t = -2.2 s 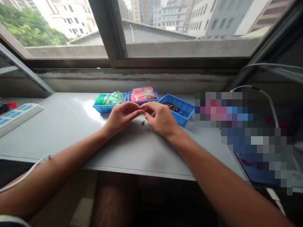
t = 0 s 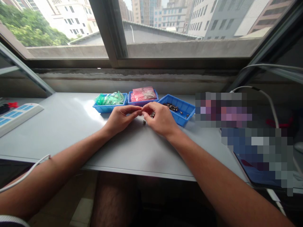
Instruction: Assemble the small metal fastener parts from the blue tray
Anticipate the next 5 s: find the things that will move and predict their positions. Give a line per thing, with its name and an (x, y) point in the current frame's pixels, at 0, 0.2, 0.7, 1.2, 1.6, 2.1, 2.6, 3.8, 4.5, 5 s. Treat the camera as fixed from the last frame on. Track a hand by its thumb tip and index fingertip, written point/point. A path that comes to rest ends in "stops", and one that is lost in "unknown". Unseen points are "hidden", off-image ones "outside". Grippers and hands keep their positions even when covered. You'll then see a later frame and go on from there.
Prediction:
small metal fastener: (143, 112) (142, 113) (143, 112) (144, 112) (143, 112) (143, 111) (143, 111) (144, 112) (143, 108) (155, 96)
left hand: (143, 112)/(143, 110) (143, 114)/(144, 111) (144, 115)/(143, 111) (144, 113)/(144, 112) (143, 115)/(143, 113) (143, 113)/(143, 111) (143, 113)/(143, 110) (144, 113)/(144, 113) (144, 113)/(141, 108) (146, 123)/(148, 120)
right hand: (145, 114)/(142, 113) (142, 112)/(144, 115) (146, 116)/(144, 112) (145, 114)/(144, 113) (144, 112)/(143, 111) (145, 114)/(140, 110) (145, 112)/(142, 111) (145, 113)/(143, 113) (146, 113)/(144, 110) (157, 101)/(151, 94)

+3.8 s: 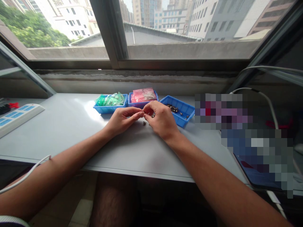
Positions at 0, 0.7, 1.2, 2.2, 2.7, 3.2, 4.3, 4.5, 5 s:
small metal fastener: (144, 113) (143, 109) (155, 98) hidden hidden hidden hidden hidden hidden
left hand: (144, 114)/(144, 114) (143, 114)/(141, 109) (146, 124)/(148, 120) (143, 116)/(143, 112) (143, 115)/(142, 111) (143, 114)/(143, 111) (143, 114)/(143, 112) (144, 116)/(142, 114) (144, 115)/(144, 112)
right hand: (145, 114)/(143, 114) (145, 114)/(143, 111) (157, 102)/(151, 95) (147, 114)/(141, 112) (147, 115)/(141, 110) (144, 114)/(141, 113) (144, 114)/(141, 115) (144, 115)/(143, 116) (147, 109)/(147, 107)

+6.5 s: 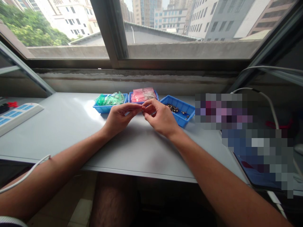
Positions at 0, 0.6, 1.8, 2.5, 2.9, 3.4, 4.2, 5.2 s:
left hand: (142, 111)/(142, 108) (145, 114)/(145, 112) (144, 115)/(145, 113) (144, 114)/(143, 106) (144, 115)/(145, 114) (144, 116)/(144, 110) stops
right hand: (145, 114)/(142, 108) (148, 115)/(143, 115) (145, 114)/(146, 114) (147, 115)/(141, 109) (145, 116)/(143, 115) stops

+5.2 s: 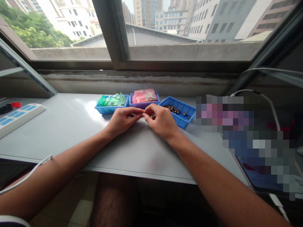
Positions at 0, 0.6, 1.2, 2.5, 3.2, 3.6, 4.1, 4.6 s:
left hand: (144, 115)/(144, 113) (144, 114)/(145, 115) (145, 116)/(144, 110) (147, 124)/(153, 121) (142, 120)/(146, 120) (142, 119)/(146, 119) (145, 119)/(146, 113) (144, 117)/(145, 114)
right hand: (145, 115)/(144, 116) (145, 116)/(145, 116) (146, 116)/(143, 114) (151, 116)/(146, 115) (150, 119)/(144, 119) (152, 118)/(145, 119) (146, 114)/(144, 112) (147, 113)/(143, 112)

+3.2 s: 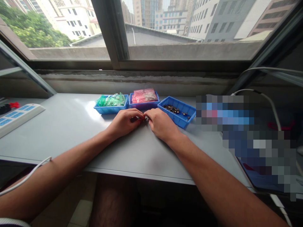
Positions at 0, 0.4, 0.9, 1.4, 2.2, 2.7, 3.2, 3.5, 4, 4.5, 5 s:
left hand: (141, 120)/(145, 120) (142, 119)/(146, 119) (144, 119)/(145, 113) (144, 117)/(145, 114) (144, 116)/(142, 112) (143, 113)/(144, 115) (144, 116)/(144, 115) stops
right hand: (150, 119)/(144, 119) (152, 118)/(145, 119) (146, 114)/(144, 112) (146, 113)/(142, 112) (145, 116)/(143, 115) (145, 114)/(143, 113) (145, 115)/(143, 116) (146, 116)/(144, 116) (146, 116)/(145, 116) (147, 118)/(142, 113) (146, 117)/(142, 116)

